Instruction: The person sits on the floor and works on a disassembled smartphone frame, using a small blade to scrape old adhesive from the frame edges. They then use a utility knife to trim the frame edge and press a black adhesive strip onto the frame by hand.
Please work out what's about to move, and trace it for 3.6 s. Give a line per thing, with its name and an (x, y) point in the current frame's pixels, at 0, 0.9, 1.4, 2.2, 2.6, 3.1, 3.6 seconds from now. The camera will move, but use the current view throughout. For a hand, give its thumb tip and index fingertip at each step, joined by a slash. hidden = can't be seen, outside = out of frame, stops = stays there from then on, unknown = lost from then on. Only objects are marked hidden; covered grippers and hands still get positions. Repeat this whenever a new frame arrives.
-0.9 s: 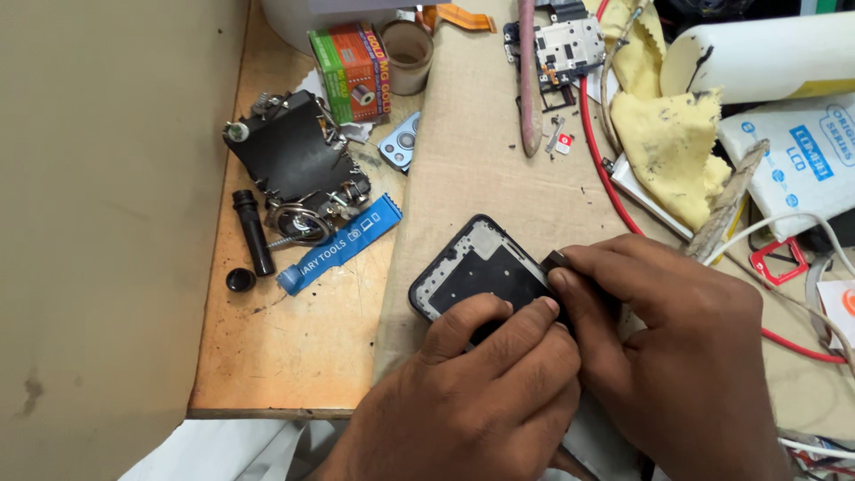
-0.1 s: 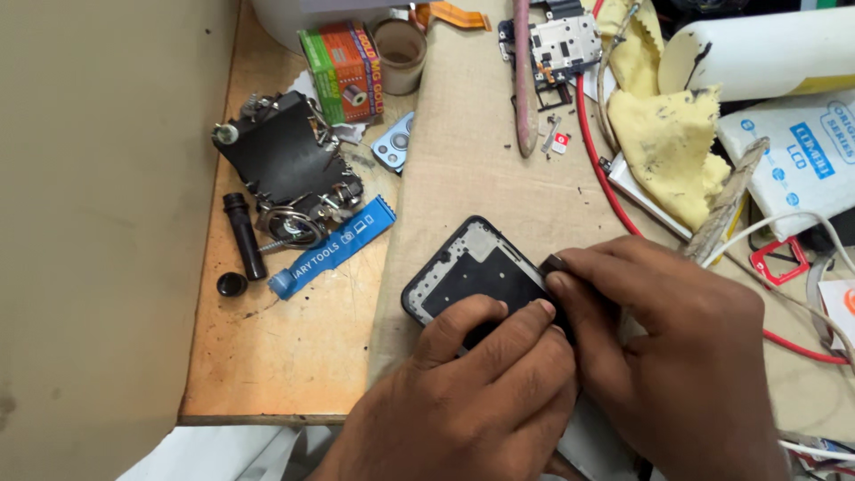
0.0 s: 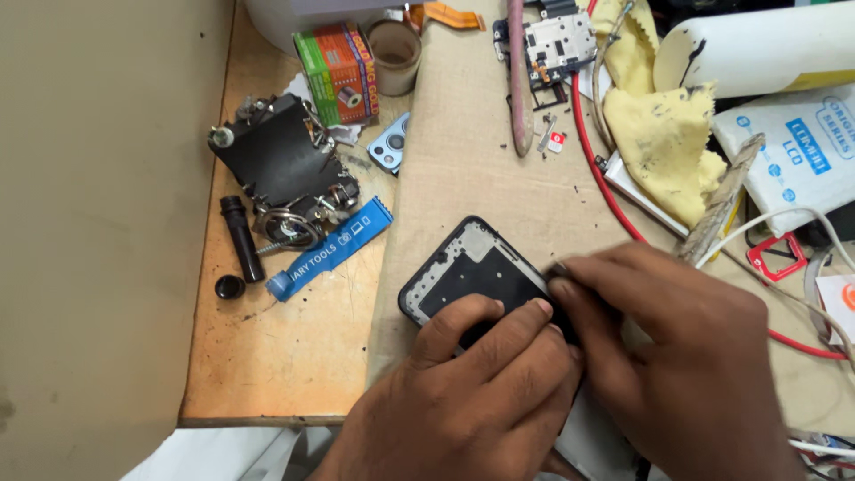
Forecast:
small dark scraper blade: (554, 271) (627, 232) (634, 245) (576, 302) (581, 306) (576, 303) (580, 309)
left hand: (553, 399)/(560, 368) (560, 402)/(554, 323) (604, 432)/(568, 321) (537, 384)/(542, 344) (541, 374)/(546, 347) (544, 373)/(550, 348) (536, 374)/(547, 348)
right hand: (563, 289)/(566, 266) (629, 235)/(622, 223) (632, 252)/(613, 241) (591, 311)/(602, 292) (602, 322)/(612, 304) (591, 317)/(604, 302) (591, 315)/(604, 297)

